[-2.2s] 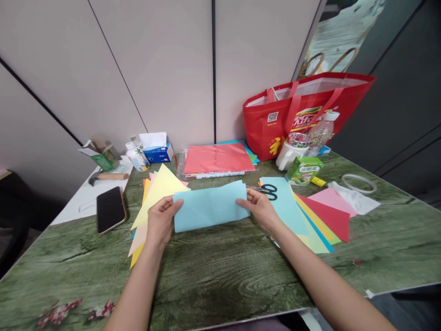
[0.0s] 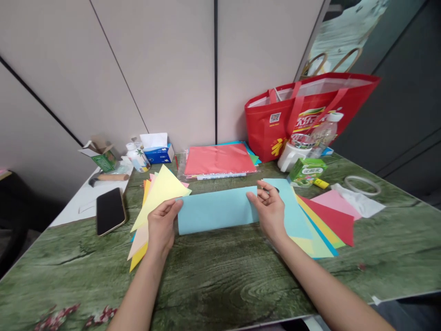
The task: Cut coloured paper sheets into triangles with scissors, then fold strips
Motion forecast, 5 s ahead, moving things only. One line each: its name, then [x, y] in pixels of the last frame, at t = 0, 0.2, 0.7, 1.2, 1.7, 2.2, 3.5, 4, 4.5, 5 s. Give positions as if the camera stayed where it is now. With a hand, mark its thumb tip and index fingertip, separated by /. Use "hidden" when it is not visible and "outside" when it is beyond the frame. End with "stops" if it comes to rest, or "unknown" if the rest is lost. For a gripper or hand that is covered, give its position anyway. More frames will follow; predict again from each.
left hand: [184, 202]/[180, 200] [183, 201]/[179, 200] [182, 200]/[177, 199] [182, 201]/[177, 199] [186, 203]/[181, 201] [184, 203]/[180, 201] [177, 199]/[171, 197] [181, 202]/[175, 201] [182, 203]/[176, 202] [180, 205]/[178, 204]
right hand: [249, 194]/[258, 183] [248, 194]/[252, 187] [246, 195]/[251, 189] [247, 194]/[250, 190] [245, 196]/[250, 192] [244, 198]/[246, 194] [245, 196]/[251, 190] [245, 196]/[248, 192] stops

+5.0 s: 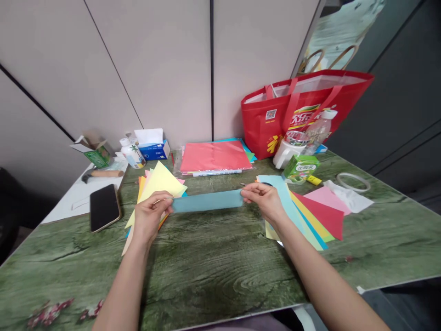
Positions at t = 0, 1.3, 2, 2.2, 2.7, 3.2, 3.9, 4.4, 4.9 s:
light blue paper sheet: [207, 201] [210, 222] [210, 219] [210, 218] [209, 218] [208, 219] [208, 219] stops
left hand: [173, 201]/[172, 200] [176, 250]/[180, 254] [204, 234]/[196, 230] [206, 238]/[203, 227] [206, 234]/[205, 225] [203, 222]/[205, 204] [205, 224]/[206, 206] [206, 225]/[211, 208] [204, 222]/[205, 207]
right hand: [242, 193]/[243, 191] [250, 236]/[236, 233] [225, 238]/[220, 224] [221, 230]/[222, 221] [224, 224]/[221, 226] [212, 225]/[208, 204] [207, 232]/[203, 210] [213, 225]/[215, 204] [220, 219]/[233, 199]

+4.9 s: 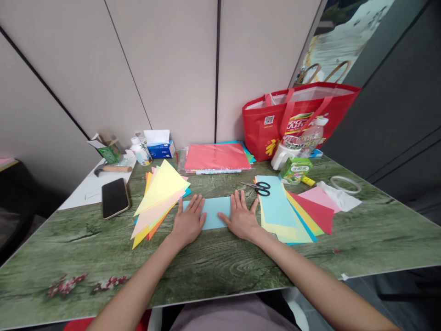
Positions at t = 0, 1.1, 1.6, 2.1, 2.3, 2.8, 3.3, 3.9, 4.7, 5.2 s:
light blue paper sheet: [212, 212] [221, 221] [219, 223] [215, 241] [214, 241] [216, 240] [215, 241] [216, 242] [215, 243] [212, 242]
black-handled scissors: [257, 188] [257, 188] [253, 184] [222, 198] [221, 198] [219, 199] [223, 195] [224, 203] stops
left hand: [205, 214]/[206, 200] [205, 211]/[206, 201] [207, 214]/[211, 205] [203, 218]/[208, 216] [203, 216]/[207, 217] [203, 217]/[207, 217] [203, 216]/[207, 217] [203, 216]/[207, 216] [205, 217]/[207, 218] [202, 219]/[202, 222]
right hand: [220, 211]/[233, 195] [245, 196]/[245, 198] [259, 189]/[254, 183] [231, 203]/[219, 196] [229, 202]/[217, 197] [229, 205]/[217, 199] [231, 202]/[222, 193] [233, 208]/[222, 201] [232, 211]/[222, 202] [230, 213]/[221, 204]

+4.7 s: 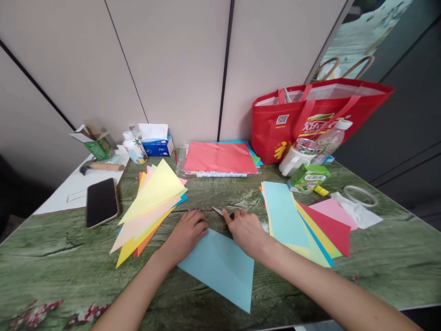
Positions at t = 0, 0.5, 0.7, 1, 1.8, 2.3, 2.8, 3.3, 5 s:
black-handled scissors: [227, 216] [227, 215] [225, 220] [224, 218] [219, 230] [216, 229] [218, 229] [216, 226] hidden
left hand: [207, 230]/[209, 232] [203, 232]/[203, 235] [207, 237]/[204, 235] [207, 237]/[205, 236] [205, 237]/[204, 238] [207, 238]/[204, 238] [207, 237]/[202, 238] [205, 236]/[202, 237] [230, 291]/[230, 270]
right hand: [238, 224]/[226, 212] [236, 227]/[224, 214] [235, 228]/[223, 215] [234, 228]/[223, 215] [231, 231]/[221, 218] [227, 230]/[216, 216] [228, 233]/[217, 217] [222, 228]/[215, 216] unknown

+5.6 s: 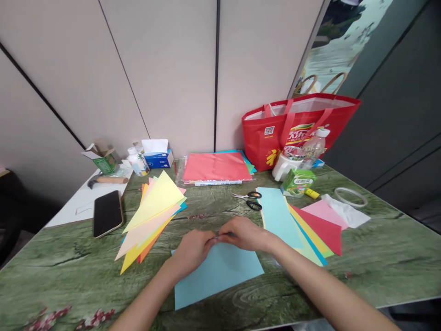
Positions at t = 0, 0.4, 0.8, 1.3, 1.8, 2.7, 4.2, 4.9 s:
light blue paper sheet: [218, 267] [223, 251] [219, 202] [217, 186] stops
pale yellow paper sheet: [159, 199] [159, 199] [158, 195] [158, 196] [181, 205] [223, 243] [222, 255] [220, 256]
left hand: [215, 241]/[214, 252] [195, 227]/[196, 239] [168, 210]/[171, 205] [159, 207]/[162, 207] [152, 200]/[150, 197] [193, 227]/[196, 226] [206, 218]/[208, 218] [202, 215]/[205, 213]
right hand: [222, 239]/[223, 244] [239, 222]/[243, 230] [245, 197]/[243, 203] [249, 188]/[253, 181] [226, 207]/[220, 197] [242, 226]/[239, 226] [220, 217]/[218, 212] [219, 225]/[219, 218]

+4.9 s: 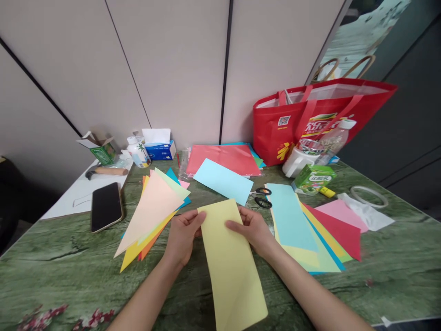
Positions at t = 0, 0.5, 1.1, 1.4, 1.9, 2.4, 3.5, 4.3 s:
pale yellow paper sheet: [232, 263] [232, 262] [224, 254] [219, 238] [214, 212] [223, 194] [217, 216] [216, 216]
left hand: [209, 212]/[212, 210] [207, 212]/[210, 209] [196, 206]/[198, 208] [189, 204]/[189, 205] [180, 201]/[178, 196] [188, 211]/[189, 200] [185, 202]/[179, 202] [181, 199]/[178, 197]
right hand: [228, 224]/[227, 216] [226, 224]/[227, 216] [225, 245]/[219, 220] [225, 245]/[220, 225] [238, 215]/[239, 200] [257, 198]/[252, 192] [243, 207]/[241, 203] [243, 206]/[243, 204]

